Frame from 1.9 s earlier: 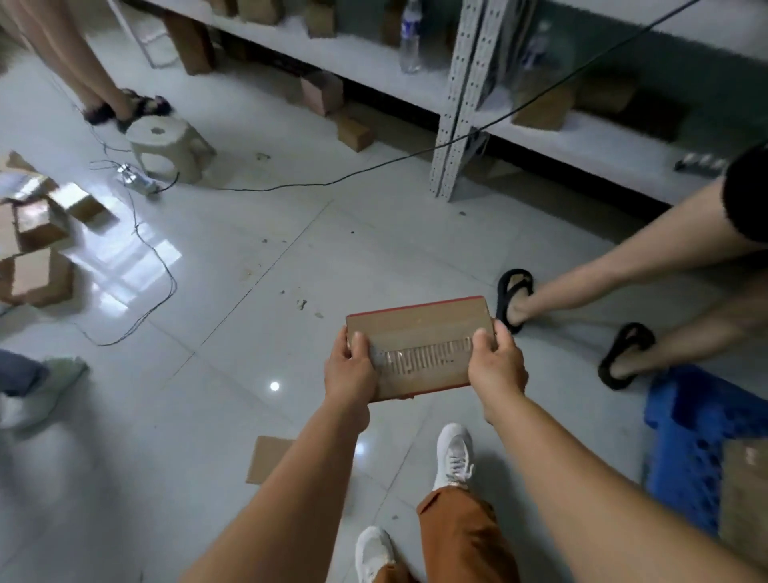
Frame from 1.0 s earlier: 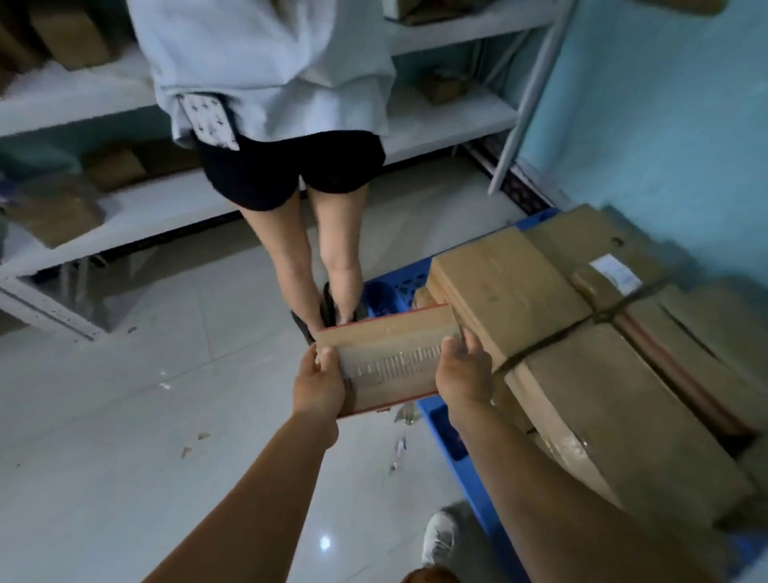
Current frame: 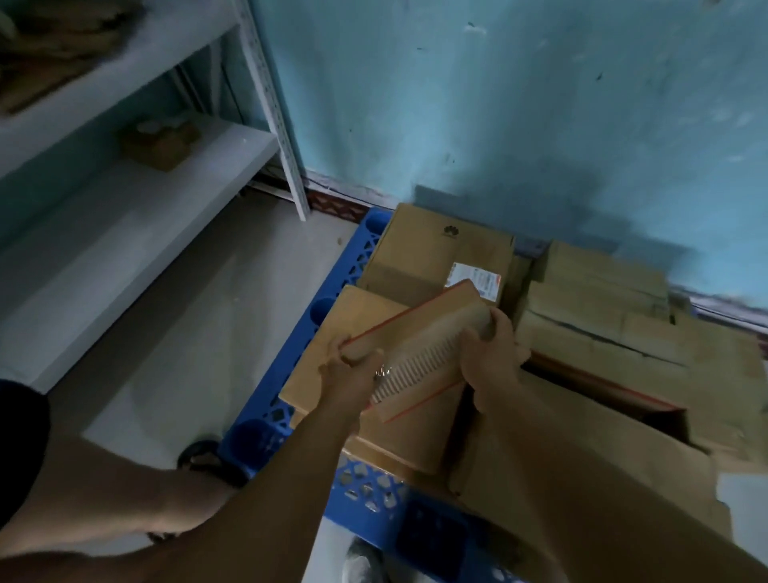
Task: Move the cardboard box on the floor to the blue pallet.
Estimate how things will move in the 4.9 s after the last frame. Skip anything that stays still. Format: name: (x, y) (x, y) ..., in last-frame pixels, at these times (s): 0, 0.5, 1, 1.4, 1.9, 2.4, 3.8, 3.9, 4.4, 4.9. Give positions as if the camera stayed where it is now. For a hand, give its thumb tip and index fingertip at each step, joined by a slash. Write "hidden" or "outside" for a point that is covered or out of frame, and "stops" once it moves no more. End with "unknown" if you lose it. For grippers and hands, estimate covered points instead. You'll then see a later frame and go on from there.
small taped cardboard box with red edges: (418, 350) (418, 262) (430, 238) (428, 263) (428, 271) stops
left hand: (381, 351)/(352, 332) (395, 309)/(378, 279) (405, 262)/(395, 240) (408, 281)/(395, 263) (405, 284)/(388, 273) (358, 356)/(353, 344) unknown
right hand: (471, 325)/(490, 306) (423, 292)/(443, 273) (416, 274)/(446, 258) (422, 292)/(446, 279) (431, 294)/(446, 291) (429, 340)/(427, 326) unknown

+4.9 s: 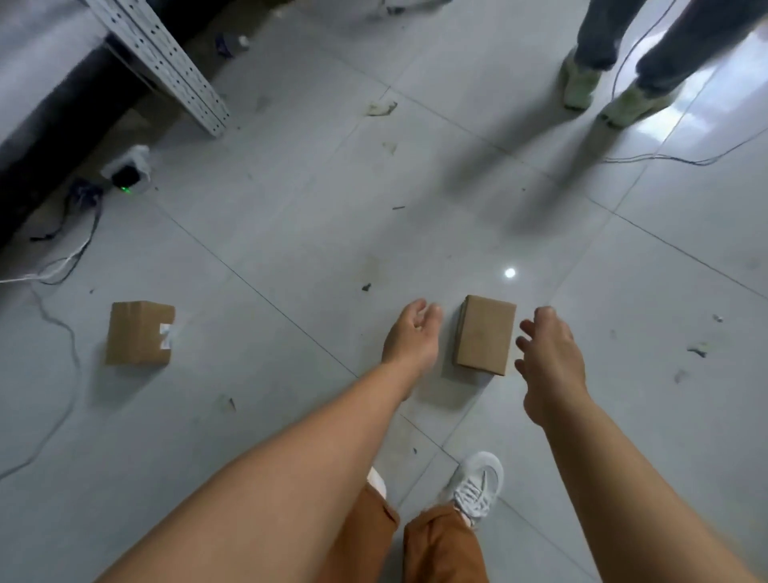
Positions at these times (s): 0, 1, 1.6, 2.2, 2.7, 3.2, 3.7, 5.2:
plain cardboard box with torn white label: (485, 335) (484, 333) (392, 247) outside outside outside hidden outside
left hand: (436, 302)/(425, 297) (468, 329)/(456, 322) (326, 242)/(348, 237) outside outside unknown
right hand: (544, 313)/(522, 315) (493, 338)/(502, 334) (408, 255)/(425, 243) outside outside unknown

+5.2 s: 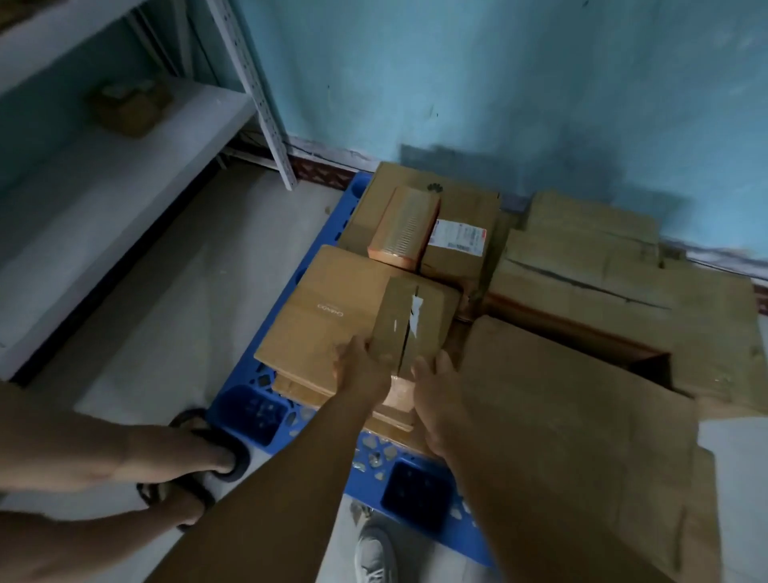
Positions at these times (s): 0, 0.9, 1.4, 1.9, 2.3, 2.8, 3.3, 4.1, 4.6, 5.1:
plain cardboard box with torn white label: (410, 337) (423, 322) (425, 328) stops
left hand: (389, 357)/(379, 336) (413, 345)/(377, 324) unknown
right hand: (408, 355)/(417, 350) (441, 332)/(456, 333) unknown

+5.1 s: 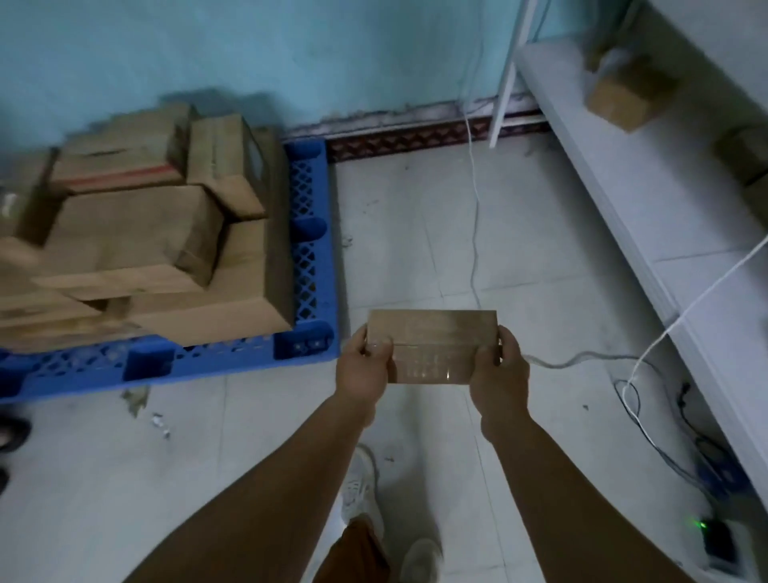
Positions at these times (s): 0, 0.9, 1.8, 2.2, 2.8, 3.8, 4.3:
small cardboard box with clear tape: (432, 346) outside outside outside outside outside outside
left hand: (387, 340)/(385, 326) outside outside outside outside (21, 260)/(26, 286) (122, 277)/(140, 291)
right hand: (491, 349)/(488, 329) outside outside outside outside (60, 195)/(117, 200) (226, 250)/(259, 267)

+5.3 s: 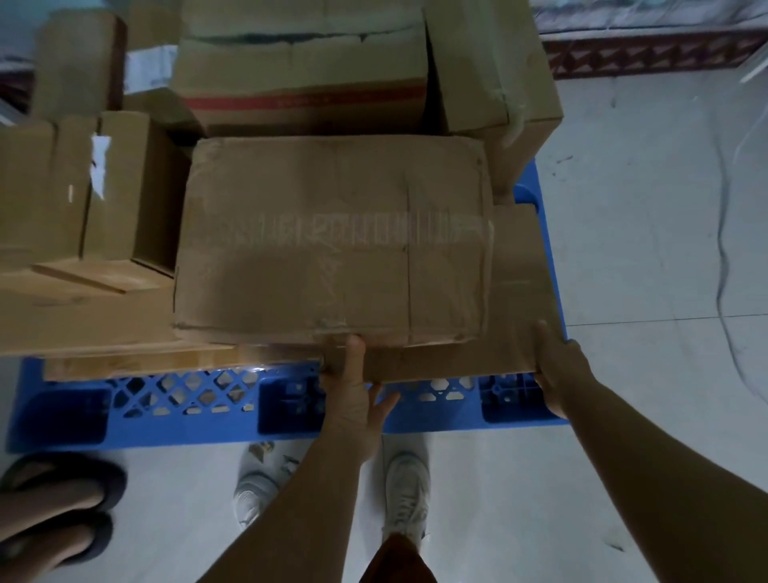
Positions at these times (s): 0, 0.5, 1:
left hand: (362, 332)/(362, 333) (203, 381)/(201, 403) outside
right hand: (536, 318)/(557, 339) (403, 370)/(394, 374) outside/(44, 336)

